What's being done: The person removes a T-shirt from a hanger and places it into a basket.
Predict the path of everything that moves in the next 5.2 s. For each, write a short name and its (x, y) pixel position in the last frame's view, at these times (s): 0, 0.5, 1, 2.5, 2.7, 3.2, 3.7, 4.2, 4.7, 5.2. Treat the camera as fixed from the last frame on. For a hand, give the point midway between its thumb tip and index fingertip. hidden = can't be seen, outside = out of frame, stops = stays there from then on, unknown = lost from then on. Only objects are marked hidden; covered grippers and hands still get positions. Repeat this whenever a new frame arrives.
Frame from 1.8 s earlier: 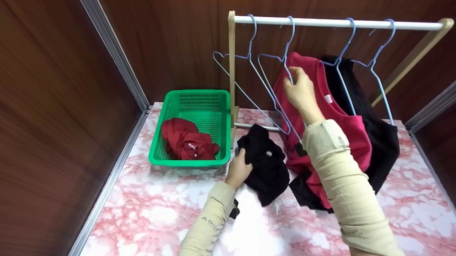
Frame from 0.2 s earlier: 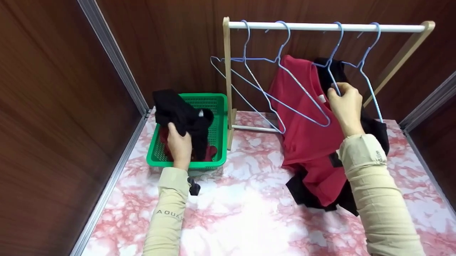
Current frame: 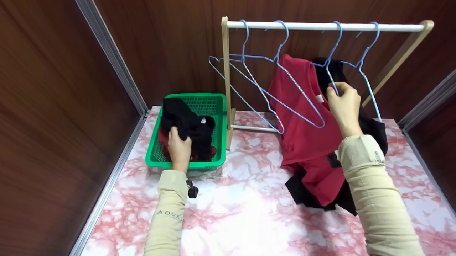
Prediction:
black T-shirt with white label: (188, 128) (196, 135) stops
pink-red T-shirt: (311, 128) (311, 128) (311, 128) (308, 125) (308, 124) (310, 122) (307, 124) (304, 130) (301, 140) (298, 147)
blue wire hanger: (330, 75) (329, 76) (328, 75) (328, 74) (330, 73) (338, 72) (338, 86) (335, 103) (327, 121) (318, 133)
left hand: (187, 131) (195, 141) (199, 141) (159, 146) (159, 147) (159, 147) (159, 146) (159, 144) (196, 127) (257, 131)
right hand: (333, 84) (333, 83) (333, 83) (332, 82) (335, 82) (341, 82) (340, 97) (338, 111) (332, 128) (324, 140)

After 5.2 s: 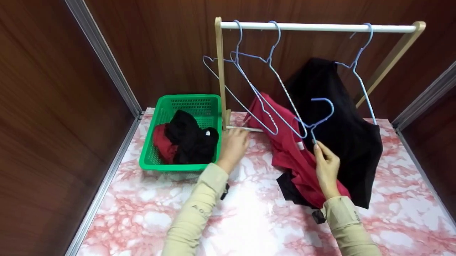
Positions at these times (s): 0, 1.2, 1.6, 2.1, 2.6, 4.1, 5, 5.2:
pink-red T-shirt: (294, 148) (290, 160) (291, 158) (288, 156) (288, 158) (289, 160) (287, 170) (286, 172)
blue wire hanger: (313, 134) (299, 145) (297, 145) (299, 146) (302, 147) (311, 135) (309, 127) (306, 127)
left hand: (252, 132) (277, 134) (274, 128) (252, 120) (237, 120) (250, 129) (286, 155) (292, 160)
right hand: (319, 141) (307, 149) (301, 143) (311, 144) (314, 145) (326, 138) (324, 127) (321, 127)

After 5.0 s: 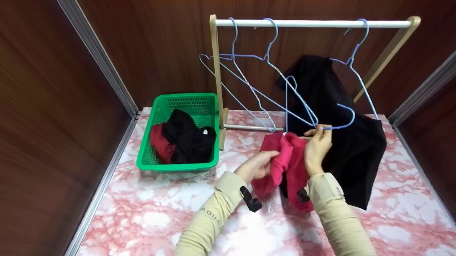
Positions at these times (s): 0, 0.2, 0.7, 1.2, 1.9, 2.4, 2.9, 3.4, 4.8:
pink-red T-shirt: (285, 167) (284, 170) (284, 171) (284, 171) (276, 176) (274, 176) (274, 176) (272, 176) (264, 173)
blue wire hanger: (306, 124) (304, 124) (300, 126) (303, 123) (305, 119) (303, 112) (301, 109) (305, 103) (316, 82)
left hand: (284, 152) (290, 157) (285, 159) (274, 154) (268, 158) (268, 162) (268, 164) (265, 165) (256, 162)
right hand: (322, 124) (319, 124) (316, 126) (319, 123) (321, 117) (319, 112) (315, 109) (320, 102) (322, 65)

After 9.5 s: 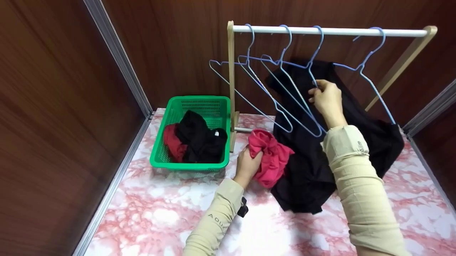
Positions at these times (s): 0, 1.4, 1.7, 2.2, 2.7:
pink-red T-shirt: (269, 156) (257, 141) (248, 138) (234, 122) hidden
left hand: (262, 148) (251, 129) (240, 124) (223, 103) unknown

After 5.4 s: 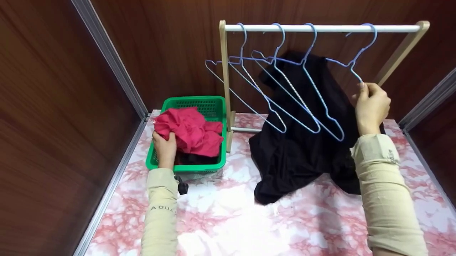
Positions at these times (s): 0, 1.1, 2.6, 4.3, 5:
blue wire hanger: (355, 73) (349, 73) (348, 70) (359, 86) (350, 105)
left hand: (167, 129) (153, 150) (154, 152) unknown
right hand: (363, 80) (355, 83) (356, 78) (365, 96) (356, 115)

